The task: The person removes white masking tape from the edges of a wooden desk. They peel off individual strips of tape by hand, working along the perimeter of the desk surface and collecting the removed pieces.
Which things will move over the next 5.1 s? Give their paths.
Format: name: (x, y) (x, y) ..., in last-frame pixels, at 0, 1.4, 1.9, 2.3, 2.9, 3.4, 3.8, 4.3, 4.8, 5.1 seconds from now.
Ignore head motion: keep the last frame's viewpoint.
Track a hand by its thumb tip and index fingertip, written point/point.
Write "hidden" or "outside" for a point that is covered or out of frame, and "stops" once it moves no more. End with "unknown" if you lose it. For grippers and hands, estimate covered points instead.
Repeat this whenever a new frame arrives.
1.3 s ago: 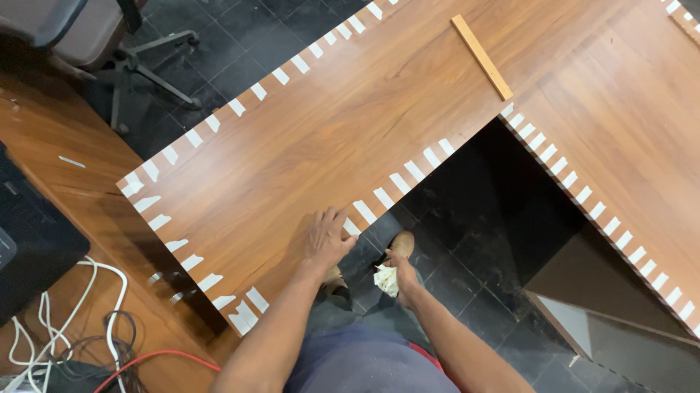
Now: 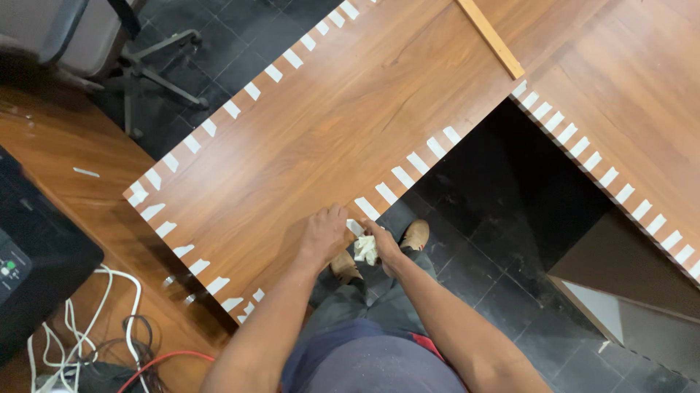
crumpled wad of masking tape: (365, 250) (380, 237) (394, 251) (393, 240) (396, 234) (393, 253) (403, 244) (416, 233) (423, 228) (422, 224)
white masking tape strip: (366, 207) (366, 207) (366, 207) (366, 207) (379, 215) hidden hidden hidden hidden hidden
left hand: (341, 224)/(340, 219) (373, 224)/(358, 195) (373, 222)/(361, 202) (366, 210)/(362, 204) (376, 212)/(369, 212) (392, 216)/(384, 219) (412, 178)/(399, 170) (395, 201)/(379, 174) (399, 201)/(387, 179) (397, 205)/(387, 178)
right hand: (363, 221)/(360, 237) (382, 222)/(385, 224) (399, 232)/(388, 238) (389, 210)/(380, 219) (383, 206)/(380, 221) (391, 219)/(396, 217) (445, 174)/(447, 175) (416, 215)/(418, 208) (413, 202)/(408, 220) (409, 198)/(402, 212)

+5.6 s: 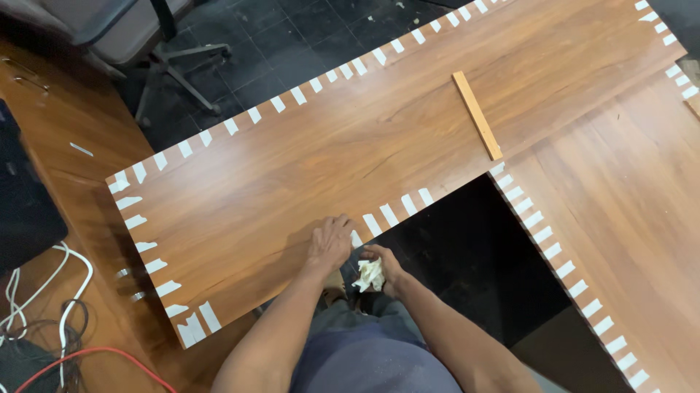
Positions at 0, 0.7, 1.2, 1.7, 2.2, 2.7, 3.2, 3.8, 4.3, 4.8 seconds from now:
crumpled wad of masking tape: (370, 274) (381, 276) (372, 275) (364, 274) (373, 284) (360, 278) (372, 293) (382, 292) (346, 263) (328, 247)
white masking tape strip: (355, 239) (355, 239) (359, 248) (368, 251) (363, 257) hidden hidden hidden hidden hidden
left hand: (352, 243)/(351, 229) (350, 234)/(352, 227) (373, 267)/(370, 262) (346, 243)/(343, 230) (349, 238)/(349, 228) (347, 236)/(346, 231) (370, 273)/(367, 269) (380, 275)/(375, 273) (363, 260)/(347, 259) (340, 241)/(330, 243)
right hand: (368, 247)/(360, 256) (381, 251)/(376, 258) (368, 248)/(361, 257) (356, 252)/(354, 259) (365, 263)/(367, 270) (365, 258)/(363, 260) (372, 282)/(367, 280) (396, 262)/(369, 261) (385, 235)/(348, 236) (412, 229)/(413, 226)

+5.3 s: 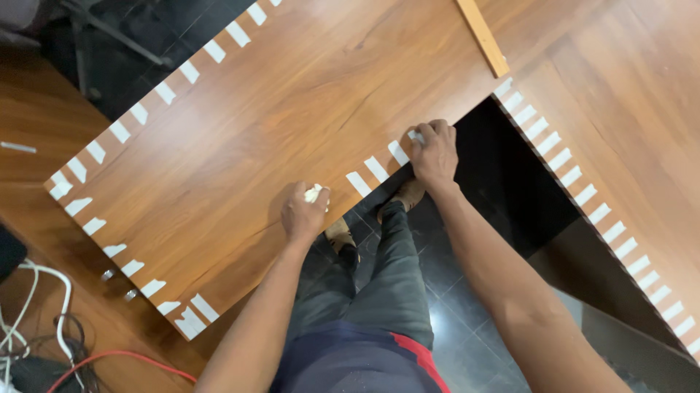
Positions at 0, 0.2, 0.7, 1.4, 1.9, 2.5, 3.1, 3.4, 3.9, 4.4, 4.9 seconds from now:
crumpled wad of masking tape: (314, 194) (316, 194) (317, 191) (432, 175) (441, 186) (413, 182) (426, 199) (419, 188) (412, 204) (404, 206) (412, 211)
white masking tape strip: (398, 153) (398, 153) (398, 153) (398, 153) (398, 153) (398, 153) (398, 153) (399, 158) (402, 171) (385, 197) hidden
white masking tape strip: (416, 136) (416, 136) (411, 137) (426, 153) (423, 162) hidden hidden hidden hidden hidden hidden
left hand: (326, 189)/(313, 190) (329, 190)/(315, 189) (334, 187)/(320, 188) (424, 153)/(433, 157) (428, 170)/(437, 170) (399, 171)/(392, 169) (409, 177)/(422, 187) (394, 160)/(416, 169) (406, 177)/(413, 180) (392, 198)/(390, 204) (397, 205)/(386, 197)
right hand: (413, 142)/(416, 131) (412, 142)/(415, 134) (413, 133)/(415, 129) (444, 159)/(438, 157) (439, 142)/(429, 136) (404, 151)/(391, 138) (399, 151)/(393, 144) (397, 150)/(398, 147) (432, 189)/(419, 179) (384, 162)/(366, 157) (381, 168)/(373, 162)

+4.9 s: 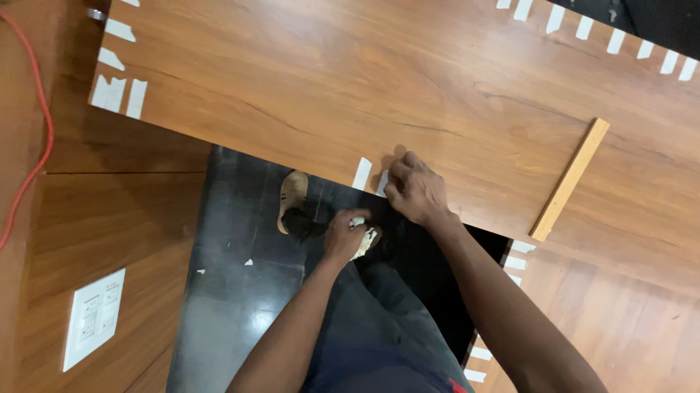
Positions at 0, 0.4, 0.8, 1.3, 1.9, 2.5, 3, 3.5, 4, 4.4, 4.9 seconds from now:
crumpled wad of masking tape: (365, 240) (367, 232) (369, 221) (353, 219) (348, 222) (343, 223) (346, 212) (341, 222) (337, 197) (350, 243) (331, 200)
white masking tape strip: (362, 174) (362, 174) (362, 174) (362, 174) (362, 174) (362, 174) (359, 178) (354, 195) hidden hidden hidden
white masking tape strip: (384, 182) (382, 185) (380, 196) (368, 194) (337, 199) hidden hidden hidden hidden hidden hidden
left hand: (362, 223)/(362, 208) (375, 197)/(378, 219) (377, 184)/(383, 200) (365, 203)/(362, 205) (346, 201)/(335, 201) (339, 192)/(352, 211) (346, 170)/(364, 198) (351, 201)/(355, 211) (336, 183)/(331, 179) (346, 236)/(334, 212) (339, 196)/(316, 171)
right hand: (391, 185)/(392, 175) (388, 175)/(387, 166) (384, 198)/(386, 198) (381, 194)/(382, 184) (366, 176)/(363, 155) (367, 180)/(370, 171) (362, 168)/(368, 164) (342, 245)/(344, 240) (362, 268)/(361, 265) (351, 228)/(337, 234) (342, 178)/(329, 172)

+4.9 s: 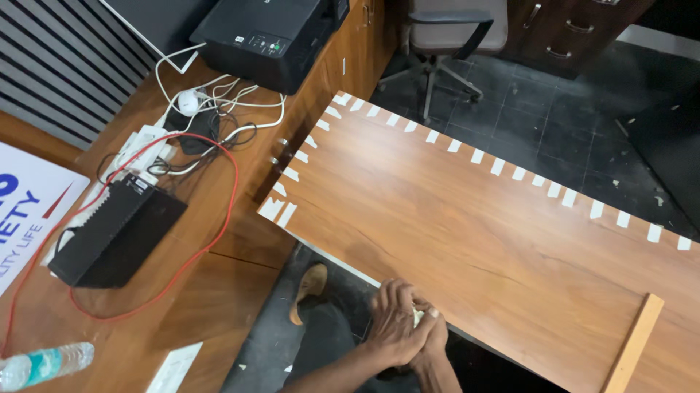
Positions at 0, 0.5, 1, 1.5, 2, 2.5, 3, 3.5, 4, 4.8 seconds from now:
crumpled wad of masking tape: (418, 317) (331, 266) (304, 274) (289, 268) (281, 252) (280, 268) (310, 286) (280, 282) (265, 241) (285, 259)
white masking tape strip: (287, 214) (287, 214) (287, 214) (287, 214) (291, 214) (282, 242) hidden hidden hidden hidden
white masking tape strip: (275, 210) (275, 210) (275, 210) (275, 210) (275, 210) (275, 210) (275, 210) (275, 210) (275, 209) (284, 250)
left hand: (434, 314)/(416, 292) (314, 235)/(308, 204) (285, 223)/(284, 193) (289, 211)/(286, 193) (283, 206)/(285, 204) (260, 247)/(265, 242) (264, 213)/(276, 187) (267, 211)/(278, 192) (268, 197)/(272, 196) (260, 215)/(264, 201)
right hand: (424, 301)/(413, 293) (343, 243)/(333, 253) (319, 254)/(308, 259) (304, 248)/(292, 254) (296, 230)/(284, 237) (284, 251)/(282, 252) (329, 262)/(333, 259) (289, 267)/(284, 270) (275, 218)/(265, 222) (288, 242)/(292, 241)

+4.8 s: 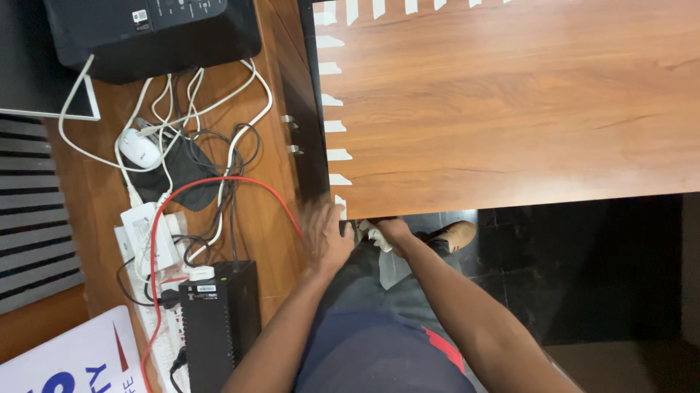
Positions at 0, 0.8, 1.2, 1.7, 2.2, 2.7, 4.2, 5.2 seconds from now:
crumpled wad of masking tape: (377, 237) (394, 261) (372, 254) (361, 243) (379, 241) (400, 262) (413, 264) (418, 264)
white masking tape strip: (340, 206) (340, 206) (342, 208) (346, 230) hidden hidden hidden hidden
left hand: (351, 226)/(344, 210) (347, 220)/(340, 200) (339, 212)/(336, 202) (340, 233)/(340, 227) (351, 235)/(346, 228) (351, 184)/(327, 168) (348, 179)/(327, 173) (331, 181)/(325, 179)
right hand: (369, 220)/(368, 215) (397, 244)/(405, 227) (367, 234)/(360, 245) (349, 218)/(342, 225) (378, 222)/(378, 215) (403, 243)/(405, 231) (415, 249)/(408, 242) (418, 245)/(413, 245)

